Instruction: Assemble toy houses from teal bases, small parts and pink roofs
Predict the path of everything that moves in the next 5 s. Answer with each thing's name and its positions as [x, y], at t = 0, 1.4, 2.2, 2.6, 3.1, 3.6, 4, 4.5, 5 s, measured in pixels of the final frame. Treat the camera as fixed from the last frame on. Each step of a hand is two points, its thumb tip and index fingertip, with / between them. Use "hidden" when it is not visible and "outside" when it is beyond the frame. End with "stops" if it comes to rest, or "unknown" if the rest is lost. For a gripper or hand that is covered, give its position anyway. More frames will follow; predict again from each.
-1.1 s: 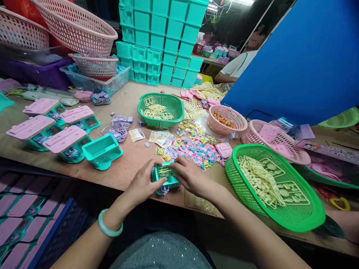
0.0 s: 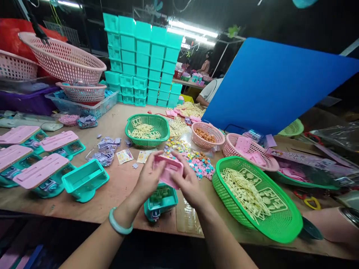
teal house base: [161, 202] [158, 210] [120, 226] [61, 232] outside outside outside stops
pink roof: [168, 169] [160, 197] [129, 194] [66, 198] outside outside outside stops
teal toy house with pink roof: [22, 139] [22, 139] [22, 139] [22, 139] [22, 139] [5, 144] [8, 138] stops
teal toy house with pink roof: [12, 164] [12, 164] [12, 164] [12, 164] [12, 164] [12, 164] [7, 170] outside outside
teal toy house with pink roof: [63, 145] [63, 145] [63, 145] [63, 145] [63, 145] [63, 145] [66, 149] [44, 139] [44, 139]
teal toy house with pink roof: [45, 176] [45, 176] [45, 176] [45, 176] [45, 176] [45, 176] [45, 176] [46, 177] [17, 165]
teal house base: [85, 180] [85, 180] [85, 180] [85, 180] [85, 180] [85, 180] [85, 180] [85, 180] [87, 192]
left hand: [167, 160]/[163, 152] [155, 210]/[151, 179] [108, 211]/[114, 180] [26, 221]/[61, 190] outside outside [3, 178]/outside [39, 185]/[27, 167] [35, 186]/[23, 169]
right hand: [174, 171]/[178, 147] [167, 221]/[156, 184] [128, 215]/[123, 183] [70, 199]/[75, 195] [36, 151]/[27, 149] [10, 149]/[10, 137] [83, 149]/[68, 139] [73, 152]/[69, 146] [105, 188]/[95, 187]

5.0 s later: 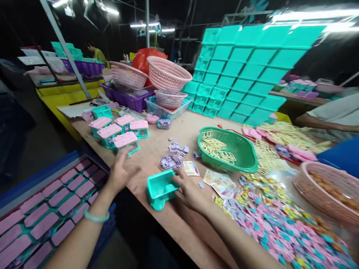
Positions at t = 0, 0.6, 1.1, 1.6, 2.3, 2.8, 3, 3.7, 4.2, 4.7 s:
teal house base: [163, 188] [175, 198] [175, 195] [170, 193] [187, 206] [210, 220] [211, 221] [216, 223] [223, 220] [258, 241]
small purple clip: hidden hidden hidden [205, 203] [217, 217] [215, 224] [217, 224] [225, 234] [234, 232] [258, 244]
left hand: [139, 165]/[133, 148] [175, 209]/[165, 181] [175, 199]/[163, 179] [163, 183]/[158, 177] [178, 195]/[174, 188] [210, 213]/[198, 197] [212, 213]/[198, 195] [221, 223]/[201, 196] [230, 220]/[210, 205] [260, 227]/[240, 216]
right hand: [177, 192]/[170, 187] [194, 154]/[188, 152] [173, 138]/[175, 136] [213, 207]/[205, 208] [214, 219]/[215, 219] [219, 226]/[214, 230] [221, 225]/[217, 232] [226, 237]/[219, 236] [255, 235]/[245, 230] [337, 236]/[317, 217]

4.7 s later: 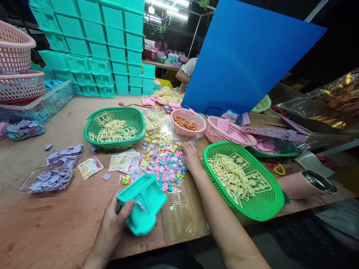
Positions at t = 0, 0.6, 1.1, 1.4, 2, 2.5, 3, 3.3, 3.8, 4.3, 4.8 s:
teal house base: [142, 203] [139, 220] [127, 225] [122, 221] [113, 226] [114, 225] [115, 220] [113, 220] [110, 232] [94, 241] [67, 245]
small purple clip: [140, 206] [139, 218] [122, 224] [117, 219] [110, 224] [112, 223] [112, 217] [110, 217] [106, 230] [84, 247] [56, 252]
small brown pet figure: hidden [154, 204] [141, 213] [136, 210] [128, 213] [129, 213] [129, 210] [127, 211] [125, 217] [106, 225] [80, 225]
clear plastic window: hidden hidden hidden hidden [139, 203] [138, 203] [140, 199] [138, 199] [125, 218] [109, 225] [81, 226]
left hand: [132, 196]/[132, 191] [130, 208]/[134, 205] [111, 212]/[118, 212] [105, 211]/[115, 207] [99, 214]/[106, 214] [102, 215]/[105, 215] [104, 209]/[106, 211] [102, 208]/[107, 208] [97, 221]/[102, 220] [65, 238]/[82, 228] [27, 257]/[52, 248]
right hand: [187, 153]/[180, 148] [153, 218]/[153, 218] [172, 163]/[162, 157] [164, 160]/[157, 156] [140, 194]/[136, 189] [140, 195]/[136, 195] [140, 193]/[134, 189] [140, 190]/[135, 191] [132, 210]/[126, 194] [107, 199]/[107, 193] [89, 161]/[87, 162]

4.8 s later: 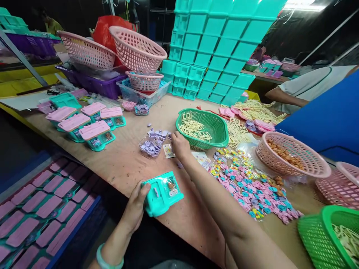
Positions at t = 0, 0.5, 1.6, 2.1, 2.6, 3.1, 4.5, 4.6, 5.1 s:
teal house base: [163, 193] [157, 198] [148, 191] [152, 190] [173, 197] [175, 199] [181, 202] stops
small purple clip: [156, 192] [151, 198] hidden hidden hidden hidden hidden hidden hidden
small brown pet figure: [171, 185] [167, 189] [155, 183] [159, 181] [186, 189] hidden hidden hidden hidden
clear plastic window: [172, 187] [168, 192] [156, 184] [160, 183] [186, 190] hidden hidden hidden hidden
purple toy door: hidden hidden [180, 191] [185, 197] [179, 201] [181, 205] [186, 225] stops
left hand: [148, 183]/[152, 188] [146, 186]/[149, 188] [135, 181]/[142, 179] [138, 182]/[144, 182] [169, 192]/[166, 187] [172, 196]/[167, 187] [181, 228]/[173, 189] [180, 227]/[174, 190] [178, 226]/[175, 188]
right hand: [174, 142]/[170, 142] [174, 139]/[172, 136] [181, 196]/[184, 200] [183, 202]/[185, 194] [179, 206]/[181, 202] [179, 209]/[183, 208] [181, 233]/[190, 221] [187, 234]/[196, 212] [188, 226]/[187, 206]

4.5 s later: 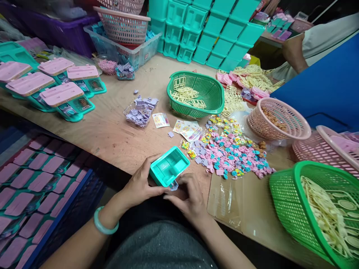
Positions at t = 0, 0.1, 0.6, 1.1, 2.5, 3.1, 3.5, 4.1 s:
right hand: [169, 192]/[177, 182] [174, 192]/[183, 174] [175, 186]/[175, 169] [169, 192]/[178, 172] [177, 182]/[171, 166] [176, 186]/[174, 174] [176, 181]/[172, 172] [171, 180]/[166, 174]

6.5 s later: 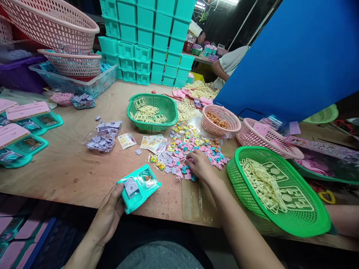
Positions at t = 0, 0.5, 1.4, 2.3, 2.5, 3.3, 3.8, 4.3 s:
teal house base: [139, 188] [144, 186] [149, 185] [152, 187] [154, 188] [160, 190] [162, 192] [163, 194]
small brown pet figure: [146, 177] [152, 176] [158, 176] [161, 177] [164, 179] [173, 181] [176, 185] [177, 186]
clear plastic window: [148, 179] [153, 178] [158, 178] [162, 179] [165, 181] [173, 183] [176, 186] [178, 187]
purple toy door: [131, 187] [137, 184] [141, 184] [145, 185] [149, 187] [163, 191] [169, 196] [171, 199]
small blue knob: hidden hidden hidden [205, 177] [202, 179] [182, 193] [176, 197] [178, 199]
left hand: [125, 184]/[131, 179] [131, 179]/[138, 176] [140, 179]/[142, 174] [143, 180]/[144, 177] [144, 180]/[146, 178] [158, 184]/[153, 178] [164, 189]/[157, 178] [165, 192]/[157, 182]
right hand: [188, 159]/[186, 160] [181, 158]/[177, 158] [213, 174]/[208, 172] [208, 180]/[204, 180] [205, 177]/[203, 179] [188, 190]/[186, 192] [179, 199]/[177, 202] [180, 199]/[180, 205]

